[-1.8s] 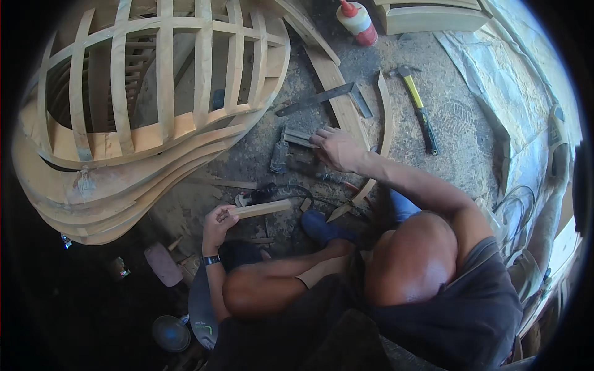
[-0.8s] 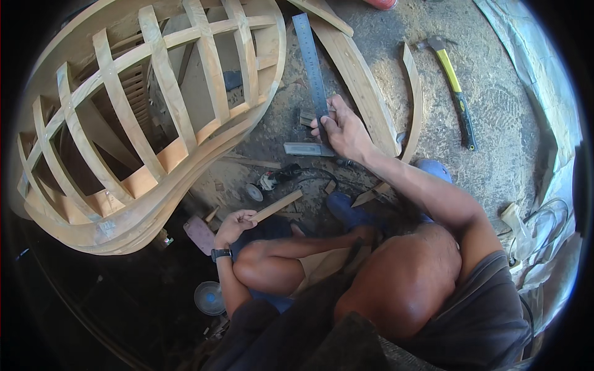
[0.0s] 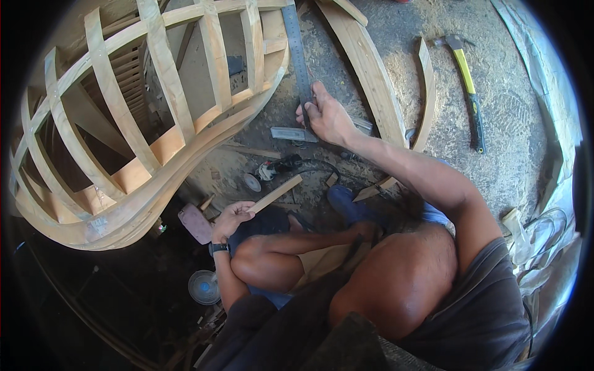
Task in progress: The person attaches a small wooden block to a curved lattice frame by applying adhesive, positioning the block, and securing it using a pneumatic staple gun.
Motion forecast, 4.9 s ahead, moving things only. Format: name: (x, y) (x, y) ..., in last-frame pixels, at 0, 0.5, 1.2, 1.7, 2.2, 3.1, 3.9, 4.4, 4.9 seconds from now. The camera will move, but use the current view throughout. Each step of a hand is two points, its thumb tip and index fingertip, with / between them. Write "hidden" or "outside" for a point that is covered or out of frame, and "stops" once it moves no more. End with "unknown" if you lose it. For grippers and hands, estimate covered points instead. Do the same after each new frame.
metal try square: (301, 74) (300, 75) (285, 79) (280, 81) (282, 81) (302, 95) (359, 176) stops
short straight wooden strip: (275, 195) (274, 195) (274, 196) (275, 196) (275, 196) (274, 196) (313, 191) stops
right hand: (309, 104)/(308, 96) (309, 103)/(307, 96) (294, 111)/(291, 103) (290, 113)/(287, 106) (291, 112)/(288, 103) (312, 131)/(311, 122) (460, 92)/(470, 78) (443, 74)/(450, 58) (273, 48)/(275, 36)

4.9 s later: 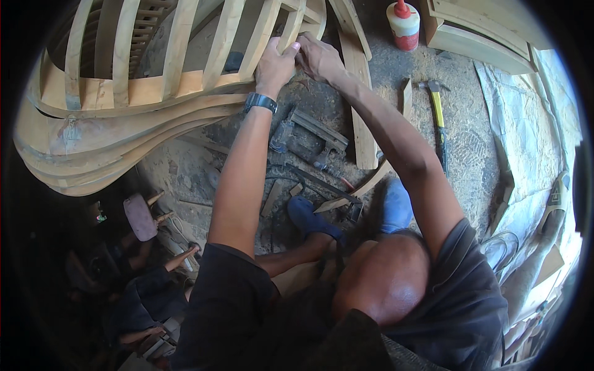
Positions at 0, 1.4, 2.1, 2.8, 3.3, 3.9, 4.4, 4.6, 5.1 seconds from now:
small wooden block: hidden (314, 113) (214, 176) (209, 207) (202, 218) (200, 214) (204, 209) (207, 205) (210, 203)
angle grinder with sanding disc: (237, 171) (237, 171) (237, 171) (245, 164) (237, 187) (239, 204) stops
left hand: (297, 42)/(286, 41) (315, 115)/(309, 96) (205, 175)/(214, 161) (205, 212)/(207, 206) (199, 224)/(201, 217) (197, 218)/(198, 209) (200, 211)/(202, 202) (203, 207)/(205, 198) (207, 204)/(209, 196)
right hand: (293, 52)/(297, 44) (315, 123)/(320, 108) (225, 182)/(217, 163) (267, 168)/(255, 152) (242, 193)/(248, 181) (240, 202)/(240, 188) (232, 177)/(240, 193) stops

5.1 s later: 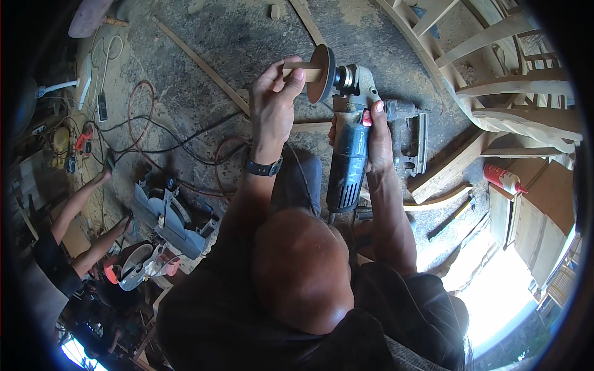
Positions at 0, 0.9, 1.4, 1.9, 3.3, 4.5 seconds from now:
small wooden block: (303, 72) (306, 74) (308, 76) (309, 77) (317, 74) (212, 67)
angle grinder with sanding disc: (351, 134) (353, 133) (354, 134) (353, 133) (358, 131) (297, 62)
left hand: (300, 69)/(301, 59) (306, 73)/(304, 63) (308, 74)/(308, 66) (309, 77)/(305, 66) (320, 77)/(318, 65) (204, 70)/(208, 62)
right hand: (384, 102)/(339, 110) (383, 100)/(344, 109) (385, 102)/(343, 109) (383, 102)/(346, 108) (391, 101)/(353, 103) (310, 99)/(319, 65)

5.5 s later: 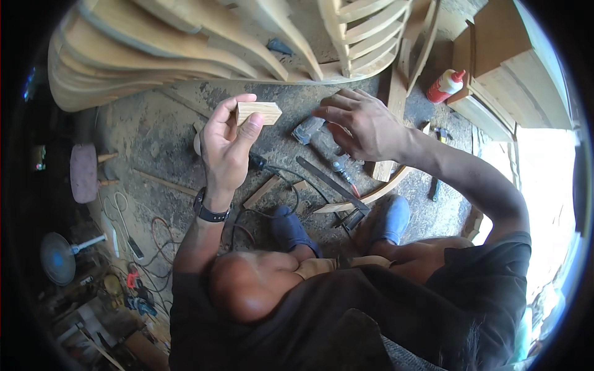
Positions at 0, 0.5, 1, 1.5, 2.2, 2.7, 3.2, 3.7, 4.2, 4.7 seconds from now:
small wooden block: (258, 113) (375, 69) (374, 54) (372, 58) (369, 58) (372, 58) (367, 61) (370, 60) stops
left hand: (259, 117)/(254, 99) (377, 77)/(367, 62) (379, 60)/(364, 48) (373, 59)/(359, 54) (371, 61)/(358, 54) (372, 62)/(359, 52) (370, 61)/(355, 52) (368, 60)/(355, 52) (373, 58)/(358, 52) (372, 57)/(360, 51)
right hand: (328, 131)/(320, 114) (374, 79)/(377, 68) (373, 62)/(376, 57) (371, 64)/(367, 54) (369, 65)/(365, 55) (379, 64)/(375, 55) (366, 67)/(365, 54) (373, 64)/(369, 54) (369, 61)/(361, 54) (376, 58)/(368, 51)

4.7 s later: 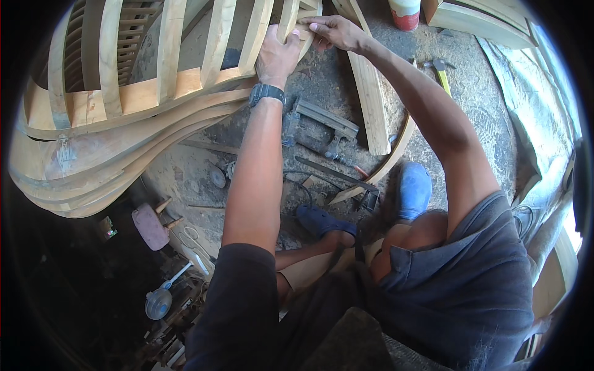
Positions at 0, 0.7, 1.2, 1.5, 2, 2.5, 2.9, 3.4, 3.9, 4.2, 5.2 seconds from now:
right hand: (307, 25)/(297, 21) (302, 35)/(293, 29) (297, 31)/(292, 29) (300, 29)/(290, 30) (306, 35)/(296, 28) (299, 43)/(290, 34) (314, 32)/(310, 18) (310, 28)/(303, 27) (316, 31)/(314, 32) (313, 40)/(317, 25) (299, 39)/(300, 25)

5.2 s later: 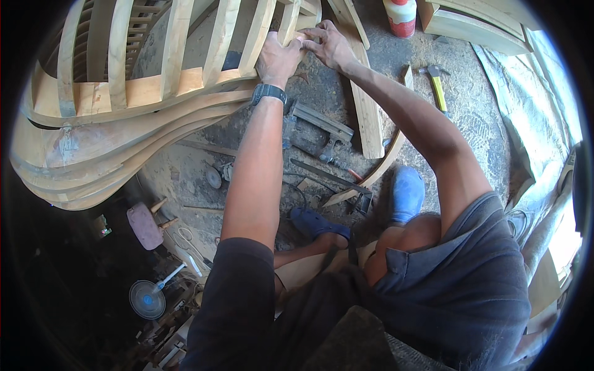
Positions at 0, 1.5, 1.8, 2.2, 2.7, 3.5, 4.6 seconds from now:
small wooden block: (301, 36) (301, 40) (301, 38) (300, 39) (300, 39) (301, 39) (306, 57)
left hand: (302, 38)/(286, 39) (301, 41)/(284, 40) (301, 42)/(284, 41) (301, 42)/(283, 40) (301, 41)/(286, 39) (295, 39)/(282, 40) (315, 56)/(296, 50)
right hand: (299, 43)/(301, 30) (301, 49)/(299, 32) (305, 47)/(298, 32) (307, 39)/(301, 33) (307, 39)/(300, 34) (306, 37)/(298, 32) (315, 69)/(316, 54)

